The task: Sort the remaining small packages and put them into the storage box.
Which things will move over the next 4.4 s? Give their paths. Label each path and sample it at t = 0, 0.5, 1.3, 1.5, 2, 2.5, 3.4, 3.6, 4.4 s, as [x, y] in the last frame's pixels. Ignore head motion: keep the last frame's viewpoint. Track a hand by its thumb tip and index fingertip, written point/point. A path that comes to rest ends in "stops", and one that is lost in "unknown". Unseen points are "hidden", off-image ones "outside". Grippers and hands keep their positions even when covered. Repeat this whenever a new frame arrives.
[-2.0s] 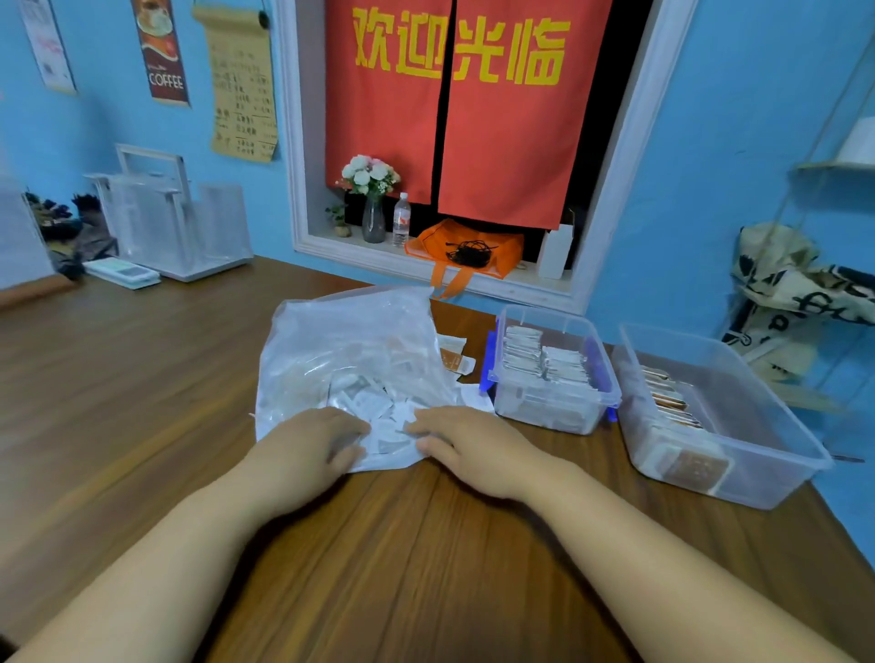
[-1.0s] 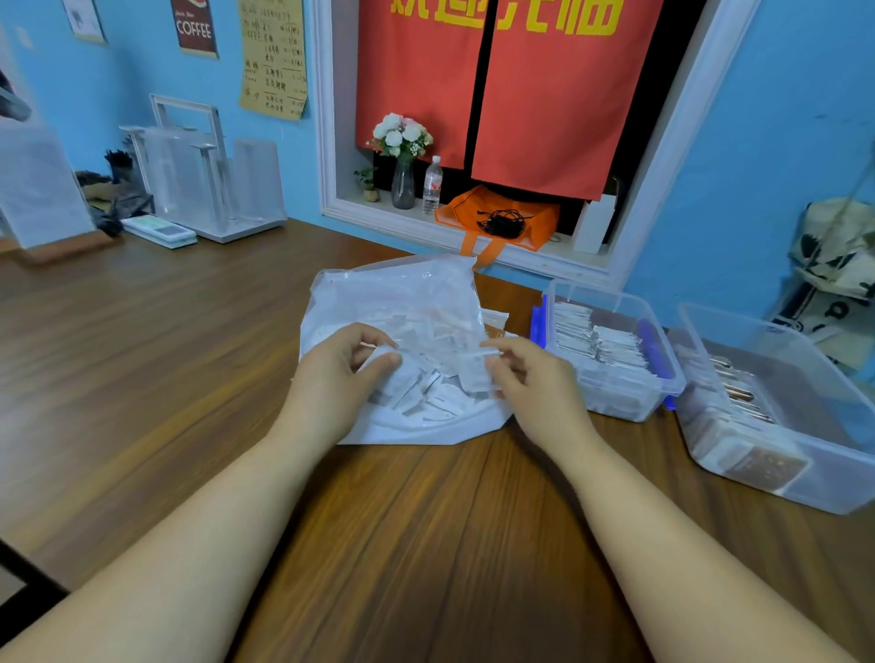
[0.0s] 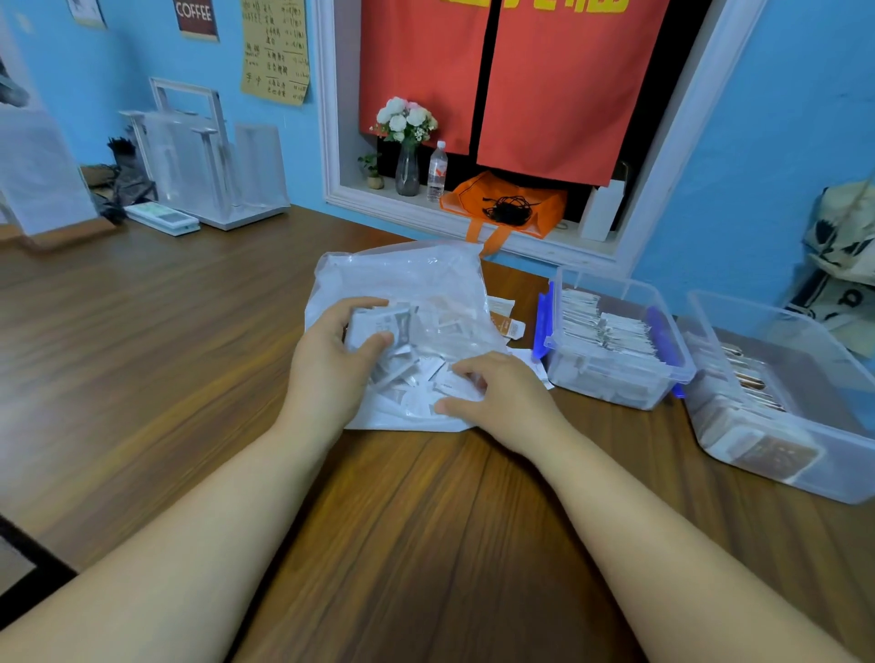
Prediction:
stack of small white packets: [380, 335] [402, 345] [662, 419] [667, 439] [672, 454] [664, 458] stops
left hand: [386, 323]/[388, 297] [408, 340]/[408, 313] [643, 411]/[666, 383] [669, 419]/[678, 400] [673, 471]/[668, 413] [671, 471]/[670, 421] [662, 455]/[666, 385] [657, 464]/[642, 383] [666, 459]/[665, 429]
right hand: [433, 402]/[450, 363] [468, 363]/[461, 347] [679, 433]/[680, 423] [666, 449]/[695, 442] [677, 457]/[683, 424] [691, 451]/[674, 408] [665, 467]/[663, 394] [665, 468]/[665, 398] [663, 466]/[651, 432]

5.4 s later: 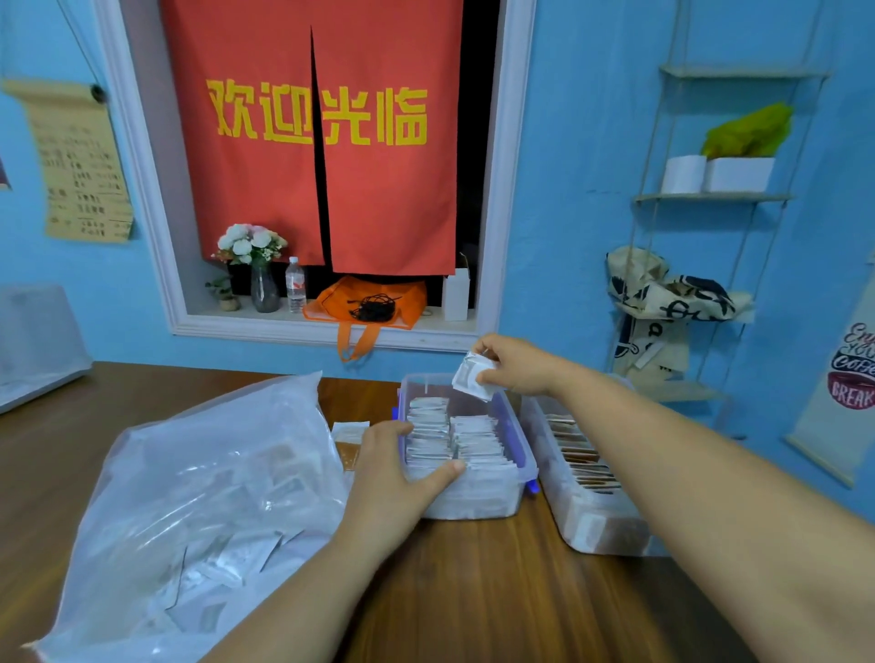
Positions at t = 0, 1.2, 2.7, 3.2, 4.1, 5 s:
stack of small white packets: [474, 376] [469, 412] hidden hidden hidden hidden
stack of small white packets: hidden hidden [237, 564] [253, 584] [167, 517] [202, 489]
left hand: [460, 459]/[415, 416] [458, 462]/[410, 414] [218, 583]/[228, 532] [239, 589]/[246, 577] [161, 525]/[158, 498] [193, 498]/[193, 478]
right hand: [480, 376]/[472, 359] [457, 406]/[453, 406] [237, 628]/[254, 533] [251, 607]/[241, 557] [287, 564]/[271, 509] [295, 482]/[293, 484]

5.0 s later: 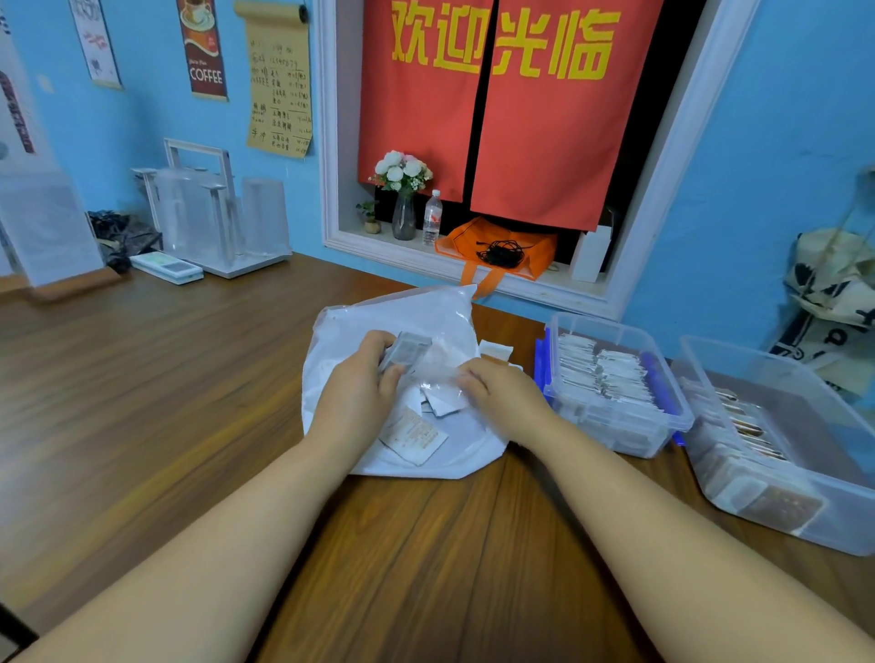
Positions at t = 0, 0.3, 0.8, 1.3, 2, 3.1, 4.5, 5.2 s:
stack of small white packets: [405, 354] [399, 350] [391, 363] [406, 360] [390, 368] [466, 385] [658, 512] [648, 504]
left hand: [400, 358]/[398, 345] [394, 351]/[395, 335] [387, 363]/[389, 347] [399, 356]/[403, 344] [385, 361]/[383, 358] [448, 368]/[457, 351] [658, 505]/[676, 477] [640, 493]/[636, 447]
right hand: [461, 373]/[454, 376] [471, 377]/[462, 371] [422, 438]/[420, 396] [438, 358]/[448, 354] [420, 428]/[419, 391] [486, 396]/[496, 386] [682, 489]/[637, 479] [653, 507]/[643, 473]

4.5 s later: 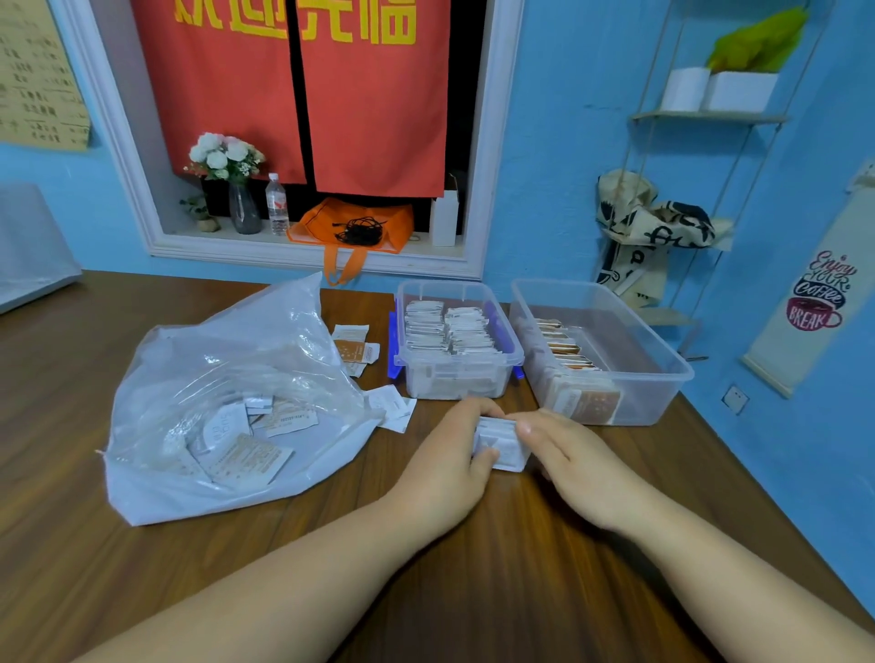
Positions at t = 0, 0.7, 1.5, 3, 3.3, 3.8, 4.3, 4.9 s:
stack of small white packets: [500, 443] [496, 438] [498, 438] [461, 293] [457, 302] [458, 305] [461, 311] hidden
left hand: [500, 437]/[508, 408] [487, 431]/[480, 391] [492, 429]/[489, 404] [457, 367]/[416, 312] [458, 367]/[416, 313] [459, 364]/[415, 309] [460, 364]/[416, 308] [400, 329]/[392, 302]
right hand: [515, 417]/[482, 420] [499, 440]/[487, 413] [496, 438]/[487, 420] [464, 288]/[461, 279] [462, 297]/[458, 291] [457, 306]/[452, 296] [460, 307]/[451, 302] [386, 291]/[375, 287]

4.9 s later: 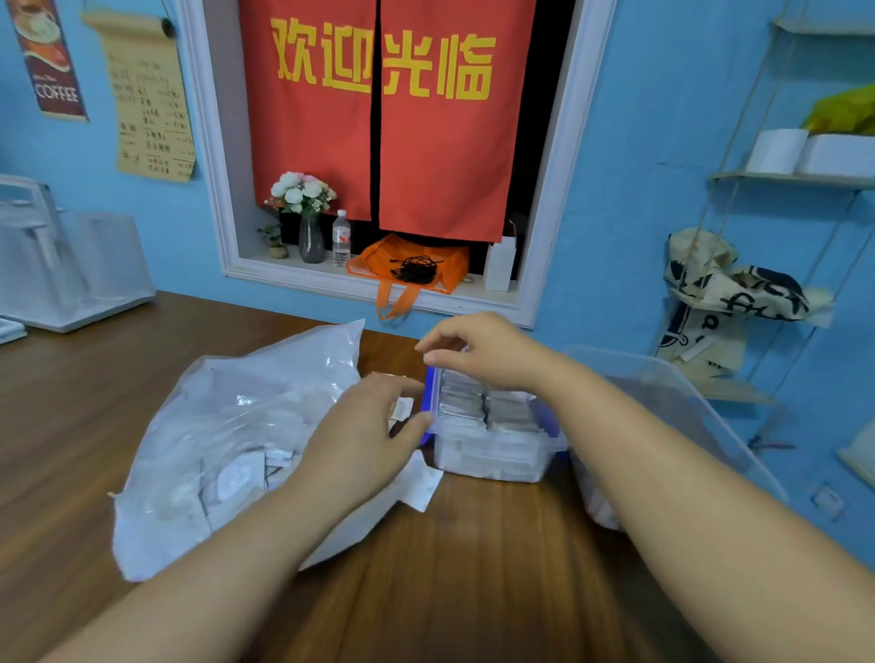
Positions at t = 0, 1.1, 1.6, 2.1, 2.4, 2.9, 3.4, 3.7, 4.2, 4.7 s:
translucent white plastic bag: [246, 440] [277, 462] [293, 452] [300, 438] [284, 459] stops
stack of small white packets: hidden hidden hidden hidden hidden hidden hidden [373, 462] [306, 492] [273, 443]
left hand: [431, 401]/[426, 368] [201, 365]/[216, 369] [225, 322]/[248, 355] [212, 371]/[215, 384] [181, 399]/[178, 375] [295, 484]/[302, 427] [278, 482]/[288, 472] [265, 460]/[272, 469] [260, 441]/[264, 444] [163, 392]/[157, 394]
right hand: [423, 354]/[412, 347] [351, 362]/[338, 372] [373, 352]/[376, 374] [382, 376]/[382, 386] [360, 400]/[359, 369] [353, 511]/[352, 469] [365, 491]/[363, 476] [393, 450]/[386, 442] [327, 507]/[322, 500] [349, 473]/[345, 464]

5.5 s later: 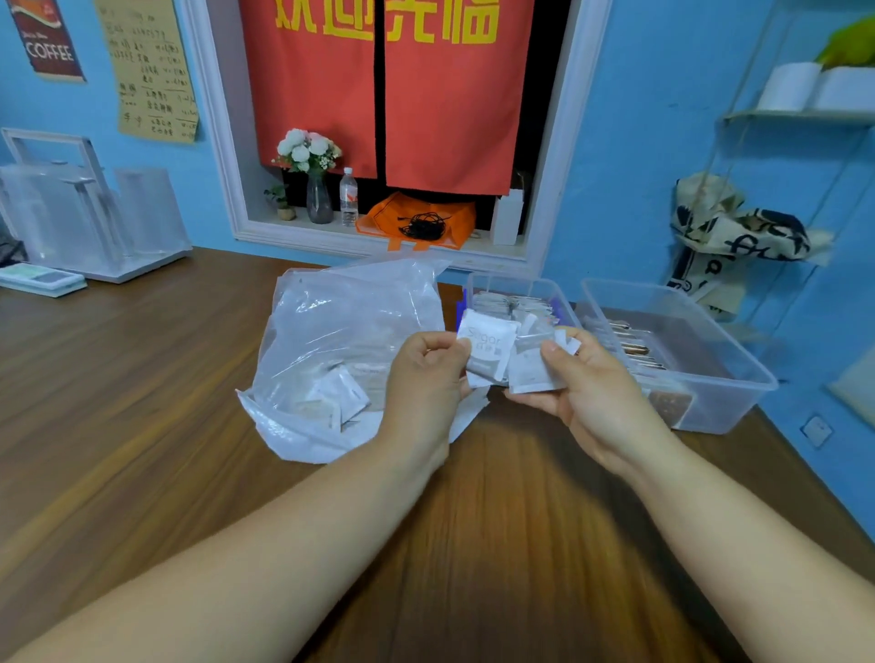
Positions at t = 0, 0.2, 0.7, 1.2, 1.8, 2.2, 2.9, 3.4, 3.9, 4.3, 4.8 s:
stack of small white packets: [511, 353] [578, 396] [575, 413] [586, 427] [576, 428] [579, 440] [576, 404] [545, 264] [526, 282] [524, 295] [525, 295]
left hand: [467, 339]/[463, 338] [549, 383]/[544, 376] [562, 413]/[558, 385] [578, 434]/[572, 377] [573, 430]/[556, 378] [576, 435]/[566, 408] [572, 397]/[563, 380] [514, 323]/[483, 295] [521, 322]/[488, 290] [516, 326]/[486, 290] [517, 328]/[486, 291]
right hand: [541, 339]/[528, 326] [598, 384]/[590, 372] [580, 416]/[588, 391] [577, 437]/[578, 396] [576, 433]/[559, 390] [576, 436]/[563, 409] [575, 407]/[566, 386] [551, 270]/[549, 255] [529, 284]/[526, 268] [527, 297]/[521, 285] [529, 300]/[523, 292]

